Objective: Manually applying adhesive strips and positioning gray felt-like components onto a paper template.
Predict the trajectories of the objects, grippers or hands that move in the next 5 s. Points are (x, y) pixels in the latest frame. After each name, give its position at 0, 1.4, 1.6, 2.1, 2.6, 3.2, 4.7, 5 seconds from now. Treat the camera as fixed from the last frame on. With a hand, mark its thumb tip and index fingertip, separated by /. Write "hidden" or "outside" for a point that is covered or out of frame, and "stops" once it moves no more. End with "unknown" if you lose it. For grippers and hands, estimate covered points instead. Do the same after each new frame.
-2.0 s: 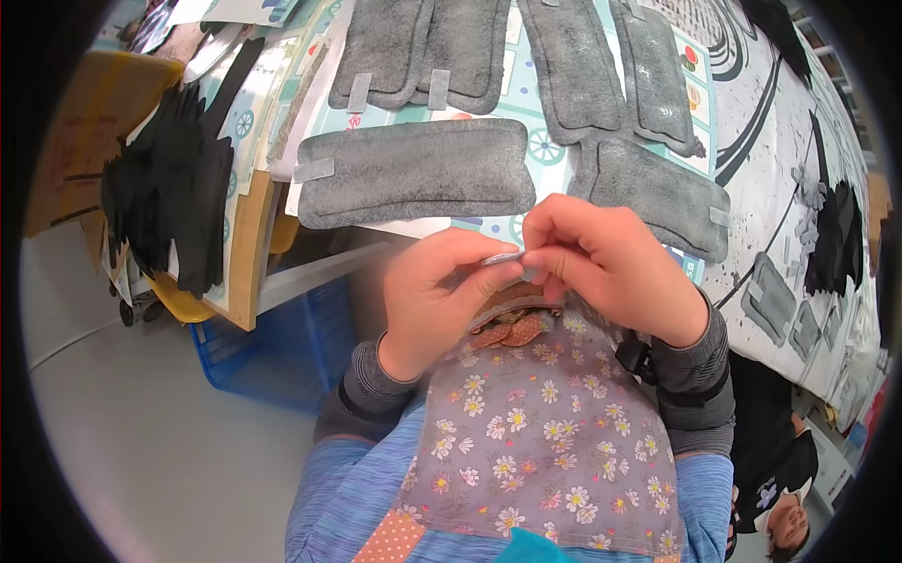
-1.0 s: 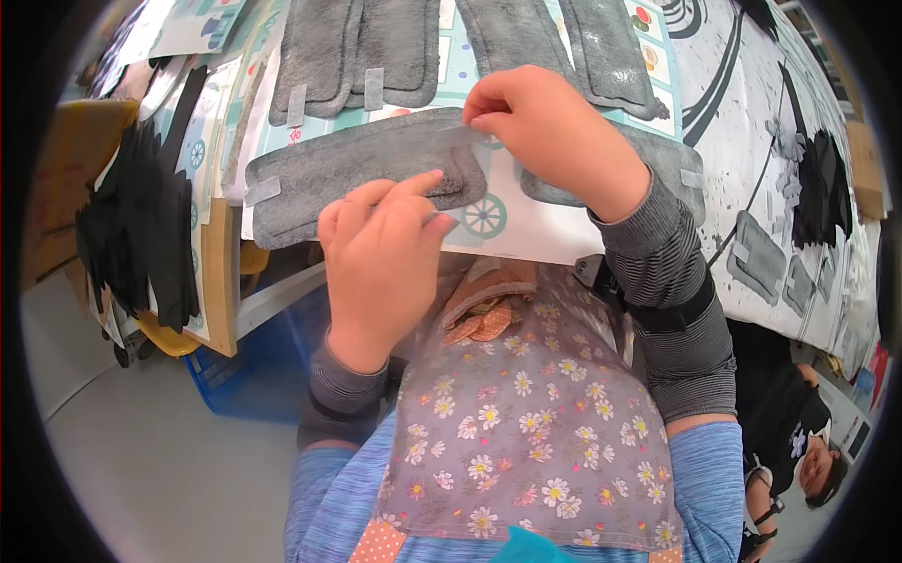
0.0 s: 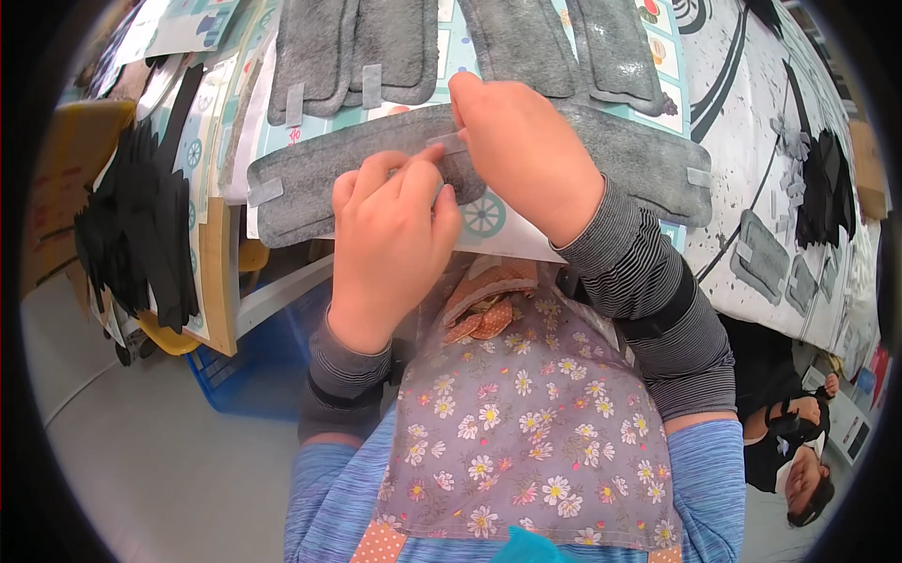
gray felt pad: (631, 163) (631, 163) (631, 163) (631, 163) (631, 163) (631, 163) (652, 181) (630, 179)
small gray adhesive strip: hidden (549, 135) (547, 134) (548, 139) (552, 137) (578, 145) stops
left hand: (438, 192)/(440, 161) (515, 197)/(516, 189) (520, 191)/(521, 182) (529, 173)/(535, 155) (533, 168)/(544, 149) (548, 180)/(562, 145) (615, 141)/(609, 129) outside
right hand: (469, 129)/(474, 116) (572, 127)/(579, 131) (574, 127)/(580, 132) (569, 134)/(577, 139) (574, 135)/(598, 131) (792, 182)/(790, 184) (693, 189)/(698, 192) (682, 184)/(687, 168)

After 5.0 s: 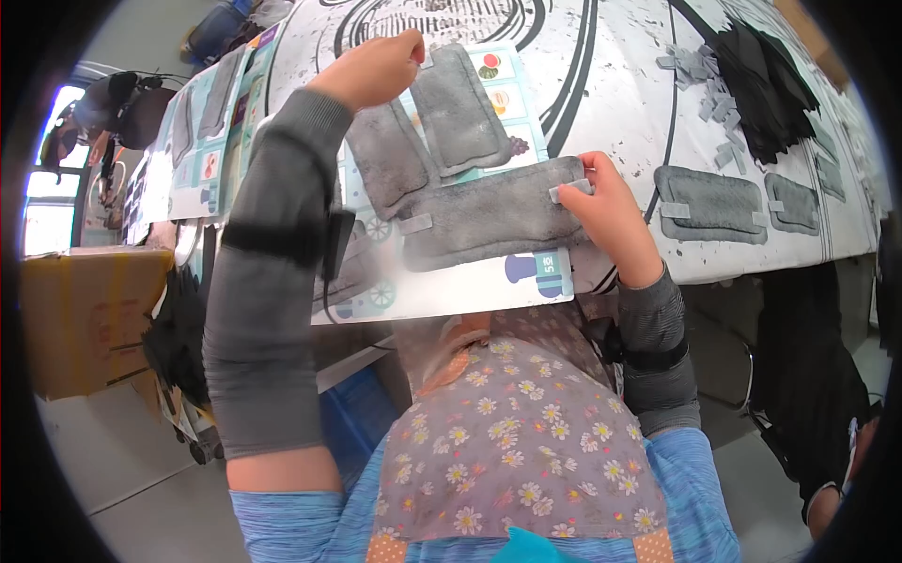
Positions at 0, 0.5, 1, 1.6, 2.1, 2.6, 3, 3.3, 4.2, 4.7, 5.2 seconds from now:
gray felt pad: (493, 214) (477, 232) (498, 256) (501, 257) (537, 285) (536, 248) (522, 251) stops
gray felt pad: (388, 152) (388, 152) (388, 152) (408, 151) (411, 158) (409, 156) (412, 155) (412, 155) (381, 149) stops
small gray adhesive strip: hidden hidden hidden hidden hidden hidden hidden hidden hidden (435, 259) (436, 230)
left hand: (401, 69)/(411, 62) (411, 61)/(418, 54) (411, 53)/(416, 38) (357, 105)/(357, 97) (369, 101)/(362, 88) (364, 104)/(350, 107) (363, 102)/(353, 104) (363, 101)/(352, 102) (377, 71)/(378, 57) (440, 278)/(450, 296) (442, 280)/(436, 282)
right hand: (559, 187)/(570, 168) (555, 221)/(558, 198) (577, 261)/(575, 235) (578, 270)/(576, 240) (612, 304)/(608, 268) (625, 229)/(626, 201) (566, 223)/(572, 212) (547, 210)/(549, 199) (486, 122)/(457, 86) (446, 251)/(432, 230) (458, 217)/(459, 205)

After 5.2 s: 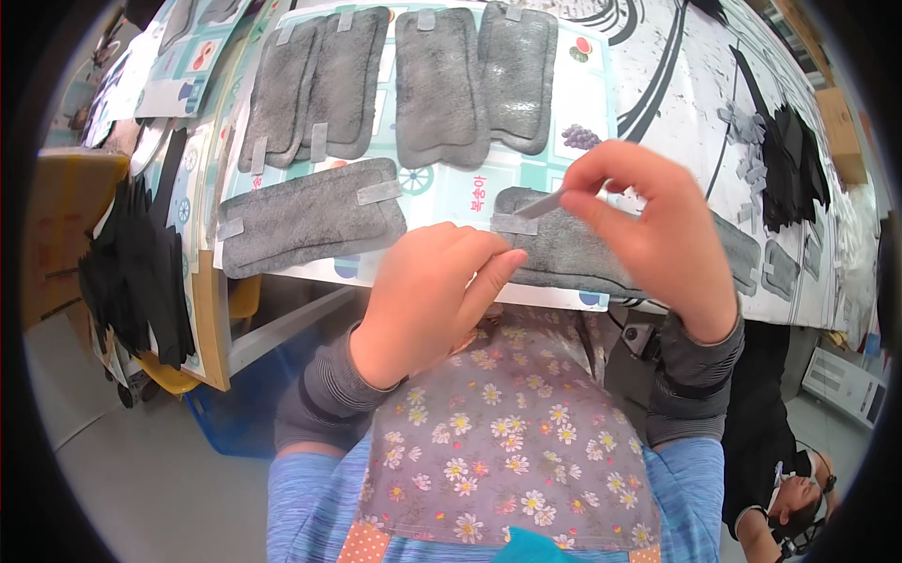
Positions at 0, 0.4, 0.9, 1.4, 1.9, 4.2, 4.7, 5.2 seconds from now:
small gray adhesive strip: (541, 205) (456, 166) (434, 152) (435, 153) (434, 152) hidden hidden (429, 143)
left hand: (507, 260)/(495, 259) (458, 247)/(457, 241) (442, 217)/(442, 207) (447, 212)/(444, 202) (447, 205)/(443, 195) (594, 375)/(612, 372) (557, 358)/(578, 358) (418, 205)/(415, 189)
right hand: (578, 201)/(579, 188) (467, 140)/(478, 134) (441, 128)/(447, 124) stops

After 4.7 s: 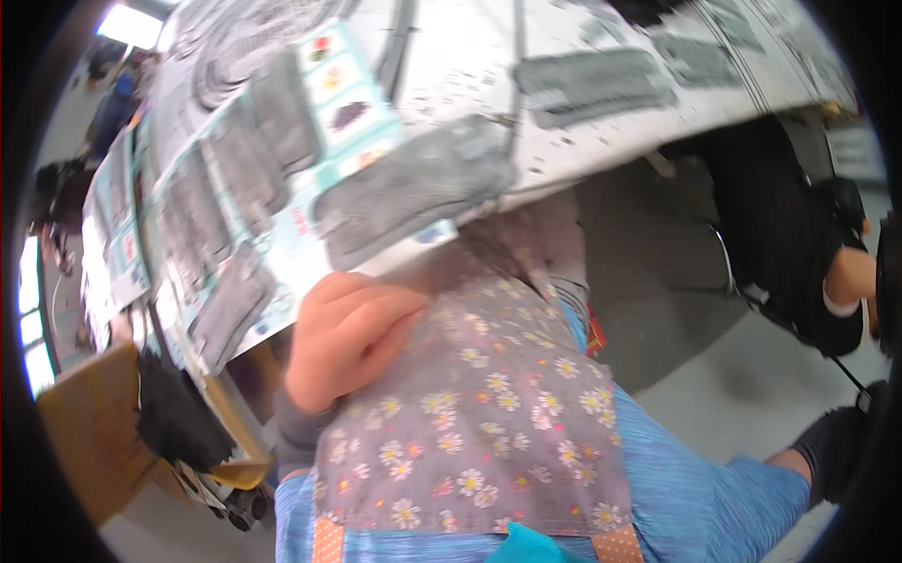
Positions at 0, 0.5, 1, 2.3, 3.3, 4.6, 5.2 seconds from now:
gray felt pad: (285, 110) (285, 110) (299, 105) (278, 100) (340, 83) stops
small gray adhesive strip: hidden hidden hidden hidden hidden outside (372, 70)
left hand: (415, 313)/(424, 303) (268, 256)/(261, 246) (286, 219)/(278, 208) (284, 219)/(283, 212) (289, 206)/(281, 208) (315, 257)/(308, 246) (308, 219)/(304, 209)

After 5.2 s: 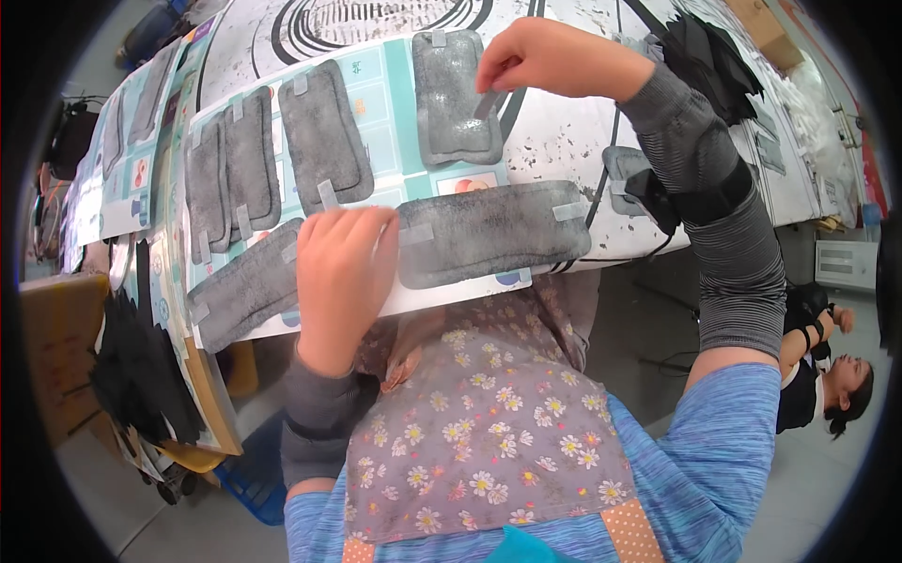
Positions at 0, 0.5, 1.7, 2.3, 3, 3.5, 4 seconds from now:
small gray adhesive strip: (485, 104) (456, 151) stops
left hand: (389, 229)/(390, 218) (423, 186)/(431, 166) (437, 191)/(442, 172) (440, 193)/(452, 171) (465, 190)/(450, 168) (467, 184)/(447, 163) (473, 184)/(468, 147)
right hand: (498, 84)/(492, 81) (454, 131)/(448, 131) (442, 134)/(440, 134) (450, 132)/(444, 132) (484, 109)/(482, 89) (612, 259)/(620, 253) (590, 220)/(596, 218)

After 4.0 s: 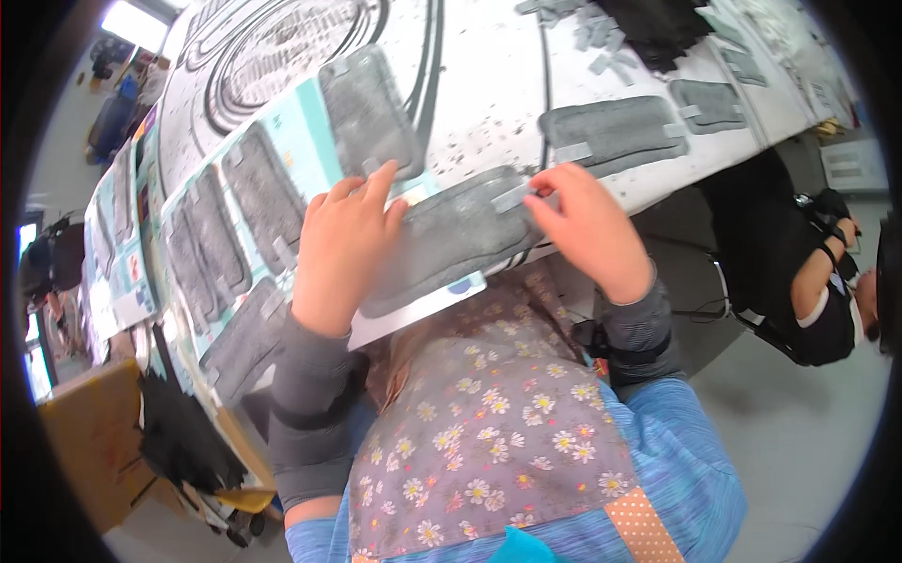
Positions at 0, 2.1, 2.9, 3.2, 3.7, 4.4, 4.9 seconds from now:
gray felt pad: (454, 236) (391, 276) (385, 284) (381, 287) (375, 291) (375, 291) hidden
left hand: (401, 203)/(388, 166) (326, 370)/(342, 355) (350, 383)/(368, 375) (324, 332)/(318, 318) (321, 338)/(311, 321) (204, 329)/(201, 325) (212, 327)/(206, 322)
right hand: (537, 200)/(546, 195) (473, 239)/(467, 199) (475, 227)/(457, 207) (484, 231)/(456, 205) (604, 149)/(562, 158) (285, 353)/(284, 345) (258, 301)/(254, 290)

